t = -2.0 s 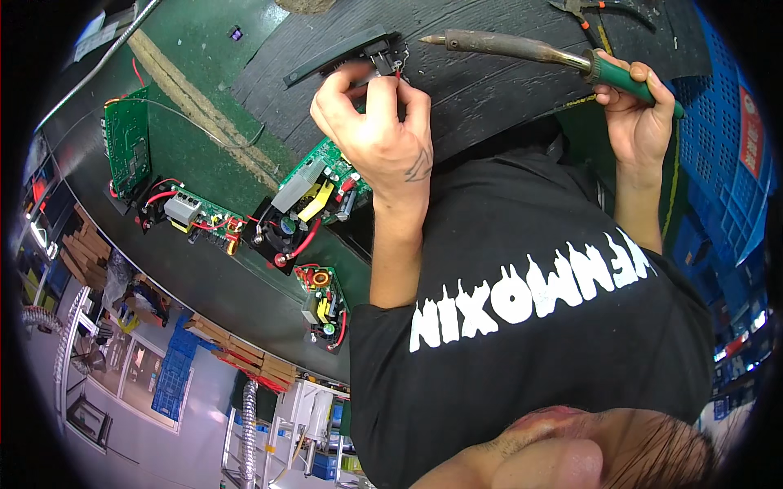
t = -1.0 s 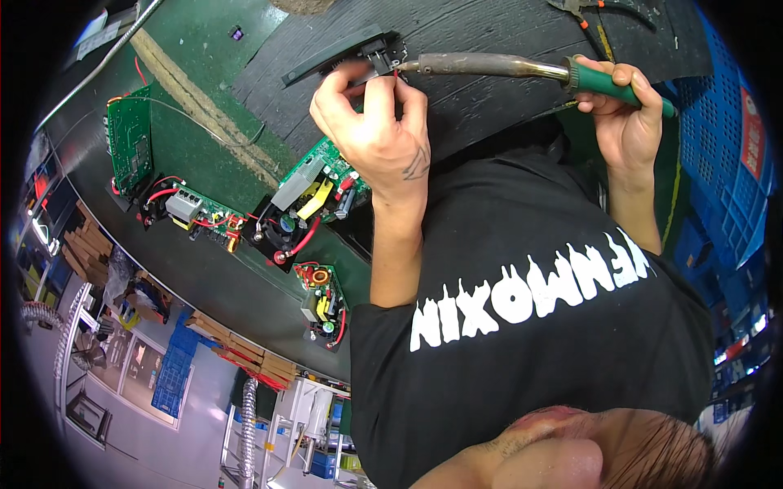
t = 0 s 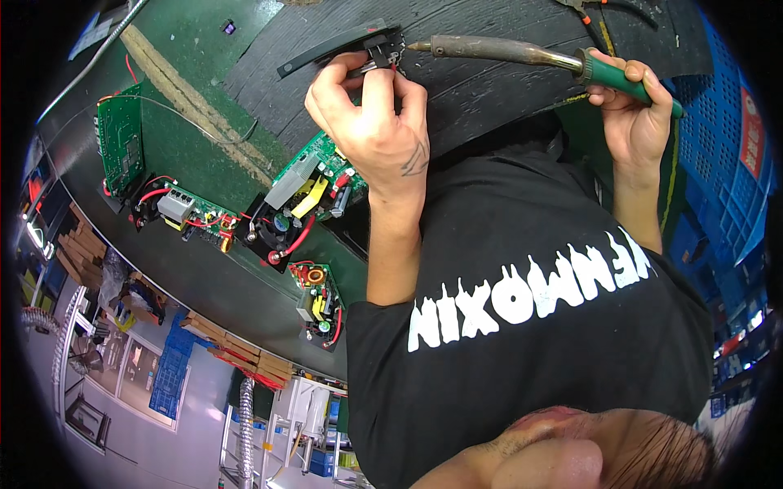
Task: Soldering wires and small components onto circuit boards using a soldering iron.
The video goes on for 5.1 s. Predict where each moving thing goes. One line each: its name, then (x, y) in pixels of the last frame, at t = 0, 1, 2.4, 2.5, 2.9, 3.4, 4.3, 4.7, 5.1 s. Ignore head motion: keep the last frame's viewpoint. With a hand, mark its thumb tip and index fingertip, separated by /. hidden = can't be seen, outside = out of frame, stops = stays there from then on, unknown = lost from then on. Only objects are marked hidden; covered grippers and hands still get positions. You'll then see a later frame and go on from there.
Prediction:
soldering iron with green handle: (557, 59) (546, 64) hidden hidden hidden (562, 54) (577, 46) (590, 23) (562, 5)
black vented socket panel: (344, 49) (345, 50) (345, 50) (345, 50) (346, 48) (345, 48) (341, 33) (247, 224) (200, 362)
green circuit board with fan and red wires: (301, 191) (301, 191) (301, 191) (301, 191) (301, 191) (301, 191) (290, 205) (259, 298) (242, 337)
left hand: (397, 80)/(391, 66) (395, 77)/(392, 67) (394, 79)/(390, 67) (394, 78)/(391, 67) (395, 78)/(392, 69) (395, 79)/(391, 65) (364, 105)/(355, 96) (229, 250)/(211, 250) (215, 380)/(212, 377)

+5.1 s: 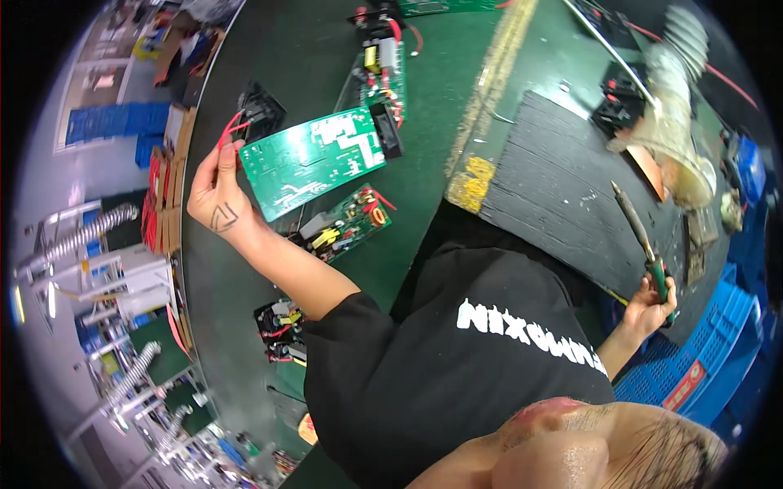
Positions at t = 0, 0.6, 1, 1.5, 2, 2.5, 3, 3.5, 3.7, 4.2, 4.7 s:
soldering iron with green handle: (646, 251) (634, 202) (642, 210) (641, 244) (651, 283) (651, 302) (653, 292) (641, 308) (640, 311) (647, 322) (647, 321)
black vented socket panel: (259, 114) (243, 124) (298, 133) stops
green circuit board with fan and red wires: (316, 161) (223, 180) (263, 177) stops
green circuit board with fan and red wires: (379, 67) (379, 67) (379, 67) (392, 86) (523, 166) (530, 177) stops
black vented socket panel: hidden hidden hidden hidden hidden (593, 92) (569, 120) (606, 176) (611, 164) (604, 161) (604, 161)
left hand: (228, 143)/(224, 138) (235, 136)/(231, 137) (351, 101)/(348, 91) (409, 133)/(397, 128) (566, 211)/(555, 200) (575, 91)/(575, 82) (543, 106)/(545, 104) (588, 146)/(591, 142) (587, 181)/(590, 170) (602, 194)/(615, 191) (577, 142)/(578, 111)
right hand: (672, 289)/(668, 277) (672, 245)/(664, 232) (676, 251)/(669, 238) (672, 287)/(666, 276) (668, 326)/(665, 318) (664, 345)/(660, 339) (671, 332)/(666, 328) (654, 351)/(650, 345) (651, 354)/(647, 348) (658, 364)/(655, 357) (657, 364)/(654, 357)

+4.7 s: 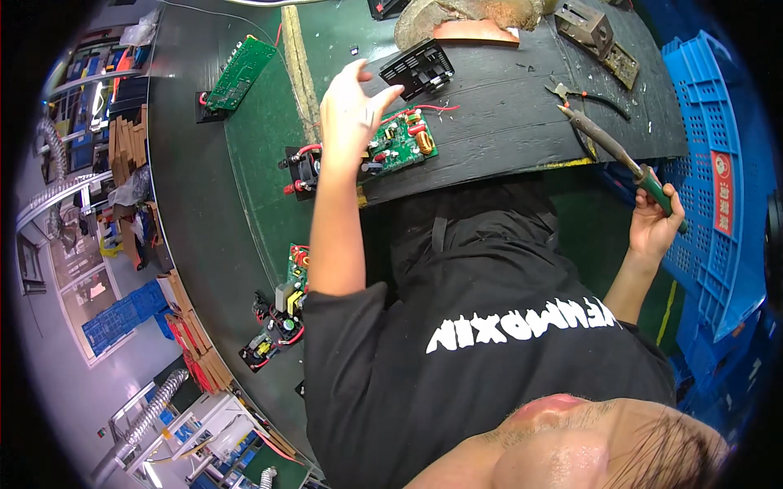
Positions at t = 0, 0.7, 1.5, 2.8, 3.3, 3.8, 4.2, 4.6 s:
soldering iron with green handle: (628, 161) (577, 155) (569, 157) (539, 140) (537, 135) (537, 133) (539, 132) (547, 131)
thin silver solder wire: (173, 8) (173, 8) (268, 73) (371, 70) stops
left hand: (382, 82)/(360, 61) (319, 110)/(321, 93) (305, 98)/(304, 96) (435, 112)/(433, 109) stops
right hand: (676, 195)/(666, 190) (629, 189)/(614, 178) (621, 197)/(604, 181) (614, 158)/(598, 155) (616, 150)/(594, 145) (615, 147)/(594, 141) (615, 146)/(594, 140) (618, 145)/(603, 142)

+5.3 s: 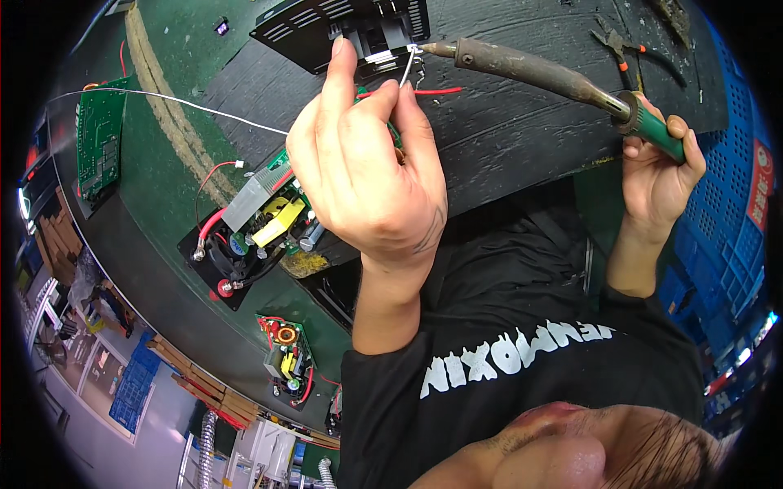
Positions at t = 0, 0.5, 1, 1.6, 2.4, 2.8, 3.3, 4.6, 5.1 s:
soldering iron with green handle: (577, 88) (576, 87) (579, 87) (588, 88) (603, 88) (595, 80) (593, 86) (574, 94) (567, 93)
thin silver solder wire: (208, 109) (211, 111) (206, 107) (143, 139) (138, 164) stops
left hand: (399, 87)/(390, 87) (403, 88)/(394, 90) (402, 91)/(394, 94) (311, 138)/(299, 132) (321, 162)/(307, 146) (389, 118)/(384, 105) (410, 94)/(409, 78) (403, 97)/(405, 86) (400, 99)/(407, 85)

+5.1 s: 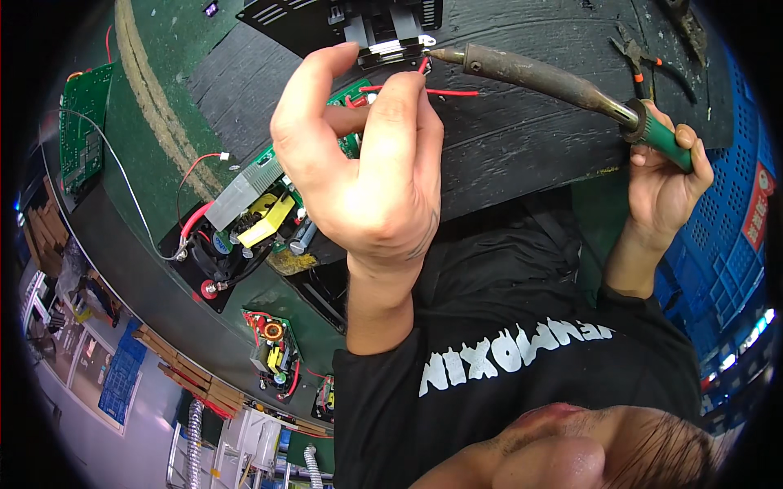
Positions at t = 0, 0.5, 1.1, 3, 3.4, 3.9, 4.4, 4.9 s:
soldering iron with green handle: (585, 95) (594, 94) (595, 93) (610, 98) (613, 98) (626, 106) stops
black vented socket panel: (345, 22) (362, 12) (358, 12) (353, 13) (352, 11) (353, 9) (353, 9) (356, 20)
left hand: (411, 85)/(422, 70) (418, 82)/(432, 68) (414, 80)/(424, 64) (411, 79)/(420, 64) (413, 79)/(418, 63) (462, 112)/(451, 94) (443, 107)/(446, 97) (440, 105)/(439, 93)
right hand: (706, 148)/(690, 140) (710, 150)/(692, 141) (710, 149)/(694, 140) (718, 164)/(705, 158) (718, 165)/(704, 156) (721, 174)/(709, 163) stops

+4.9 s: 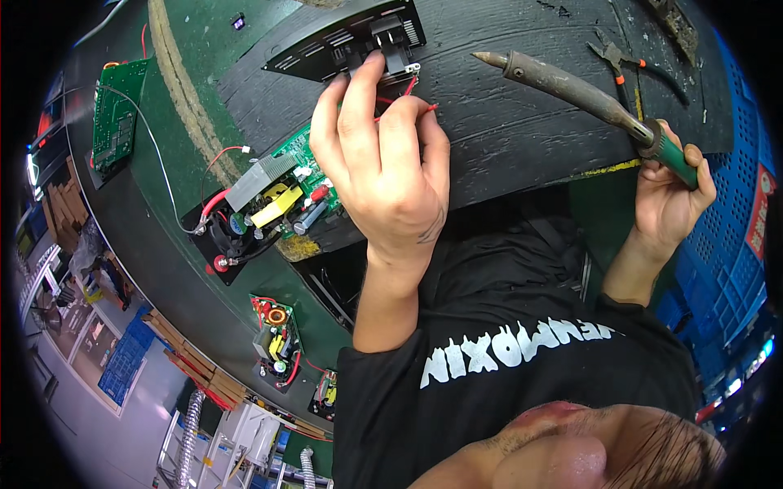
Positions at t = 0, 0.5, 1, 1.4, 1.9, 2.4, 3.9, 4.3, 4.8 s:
soldering iron with green handle: (607, 108) (606, 107) (607, 107) (607, 107) (601, 101) (601, 101) (598, 96) (590, 104) (590, 103)
left hand: (419, 115)/(414, 104) (409, 129)/(403, 117) (421, 141)/(420, 131) (419, 116)/(416, 98) (432, 109)/(423, 95) (421, 111)/(415, 103) (417, 97)/(411, 93) (426, 91)/(410, 101) (425, 88)/(407, 96)

